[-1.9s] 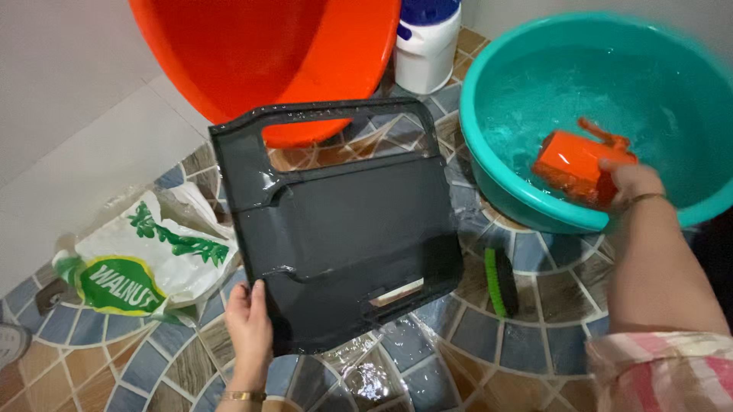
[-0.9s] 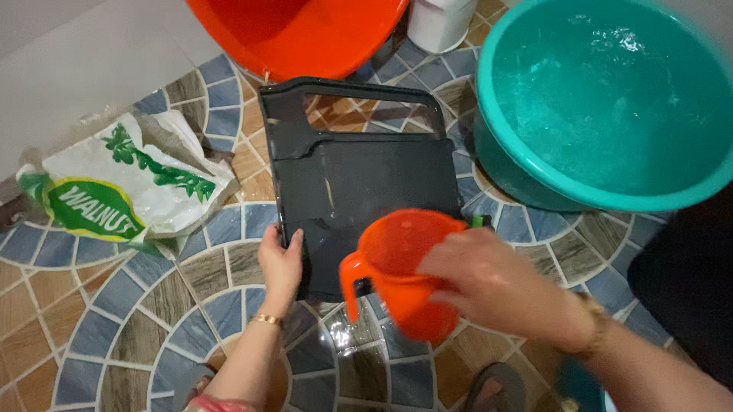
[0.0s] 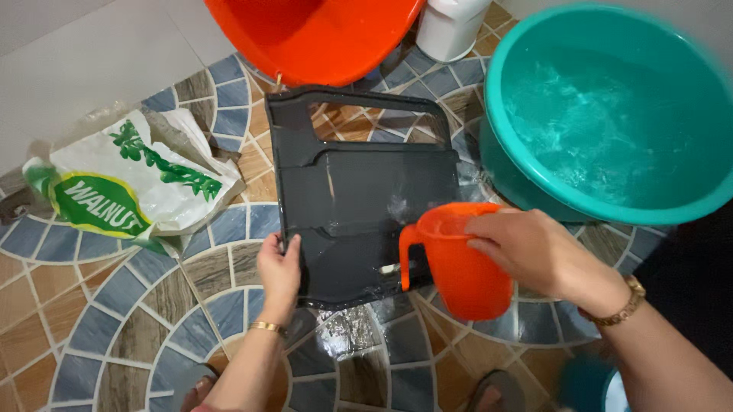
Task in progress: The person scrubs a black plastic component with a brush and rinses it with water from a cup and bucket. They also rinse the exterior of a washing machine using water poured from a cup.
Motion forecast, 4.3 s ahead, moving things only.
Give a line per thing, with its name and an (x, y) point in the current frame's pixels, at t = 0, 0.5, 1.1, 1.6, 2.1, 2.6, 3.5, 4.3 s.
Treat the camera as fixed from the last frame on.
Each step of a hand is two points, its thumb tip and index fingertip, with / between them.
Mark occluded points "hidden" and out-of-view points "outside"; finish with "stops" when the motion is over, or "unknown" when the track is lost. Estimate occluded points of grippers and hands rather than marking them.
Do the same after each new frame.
black plastic lid panel: (362, 197) (365, 108) (385, 207) (379, 212) (383, 217) (370, 204) (365, 201) (373, 206)
orange plastic cup with handle: (464, 259) (515, 254) (409, 342) (399, 336) (616, 95) (624, 128) (477, 235) (341, 307)
left hand: (298, 237)/(291, 234) (282, 180)/(268, 174) (362, 289)/(367, 265) (360, 301)/(368, 273) (345, 300)/(366, 270) (363, 287)/(362, 253) (418, 208)/(423, 208) (297, 245)/(280, 249)
right hand: (472, 246)/(471, 237) (541, 265)/(539, 252) (424, 340)/(433, 334) (405, 280)/(408, 290) (666, 117)/(628, 104) (602, 155)/(632, 150) (476, 211)/(476, 209) (333, 265)/(344, 265)

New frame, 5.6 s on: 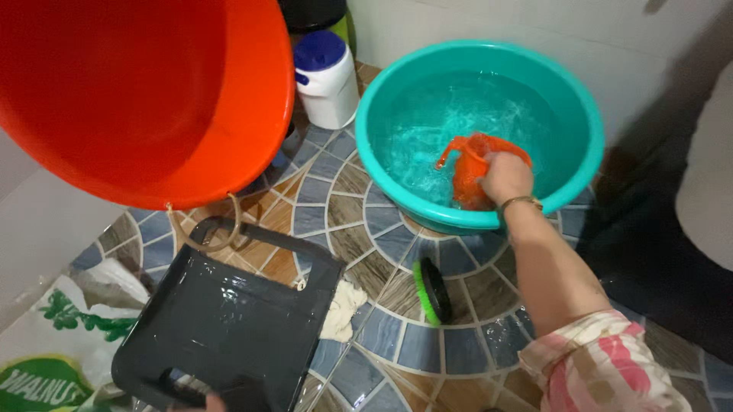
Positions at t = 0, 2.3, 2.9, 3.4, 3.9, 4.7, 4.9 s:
orange plastic cup with handle: (481, 172) hidden hidden hidden outside (484, 181) (501, 157)
left hand: (206, 387)/(182, 387) outside unknown

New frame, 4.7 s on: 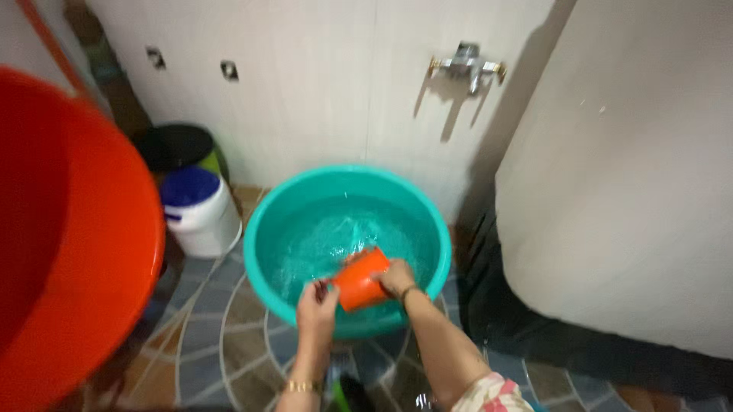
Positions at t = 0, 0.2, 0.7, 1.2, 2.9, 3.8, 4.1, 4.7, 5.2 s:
orange plastic cup with handle: (362, 279) (365, 262) (452, 85) (359, 267) outside outside outside (607, 388) outside
left hand: (333, 286)/(331, 280) (352, 278)/(347, 267) (370, 279)/(368, 277) (335, 290)/(330, 288) outside outside (579, 285)/(631, 285) (517, 333)/(508, 317) outside/(299, 405)
right hand: (368, 276)/(375, 269) (374, 260)/(375, 246) (484, 94)/(493, 77) (372, 259)/(379, 250) outside outside outside (703, 411)/(622, 385) (382, 407)/(375, 406)

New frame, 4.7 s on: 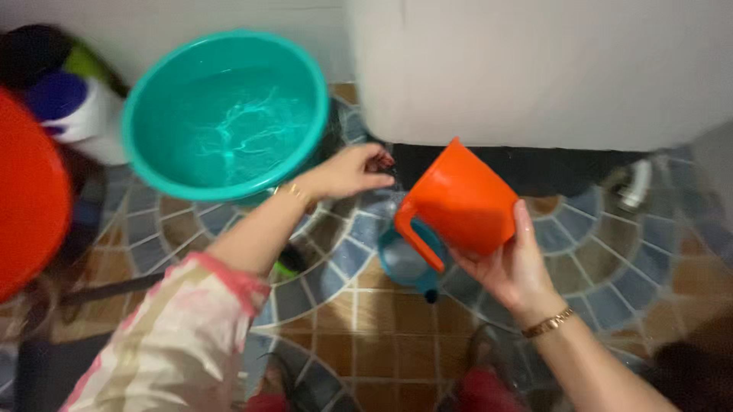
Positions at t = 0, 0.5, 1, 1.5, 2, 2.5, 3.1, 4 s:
black plastic lid panel: (78, 349) (78, 349) (78, 349) (78, 349) (78, 349) (78, 349) outside outside
orange plastic cup with handle: (463, 204) (265, 282) (252, 265) (233, 253) stops
left hand: (390, 175)/(389, 164) (234, 301)/(238, 279) (229, 274)/(222, 265) (157, 338)/(149, 333) outside outside outside outside
right hand: (524, 201)/(480, 200) (305, 265)/(308, 268) (258, 263)/(276, 246) (263, 270)/(269, 256) (25, 381)/(32, 356) outside outside outside

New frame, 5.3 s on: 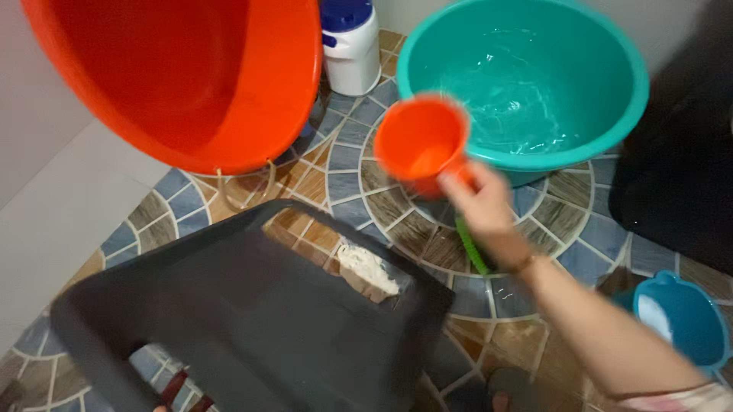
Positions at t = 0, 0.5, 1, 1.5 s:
black plastic lid panel: (258, 320) (346, 263) (366, 245) (390, 294)
orange plastic cup with handle: (423, 143) (500, 123) (451, 136) (403, 174)
left hand: (188, 356)/(191, 348) (281, 249)/(285, 247) (321, 243)/(322, 210) (331, 292)/(321, 266)
right hand: (447, 182)/(450, 181) (513, 118)/(524, 111) (511, 120)/(504, 116) (419, 175)/(433, 169)

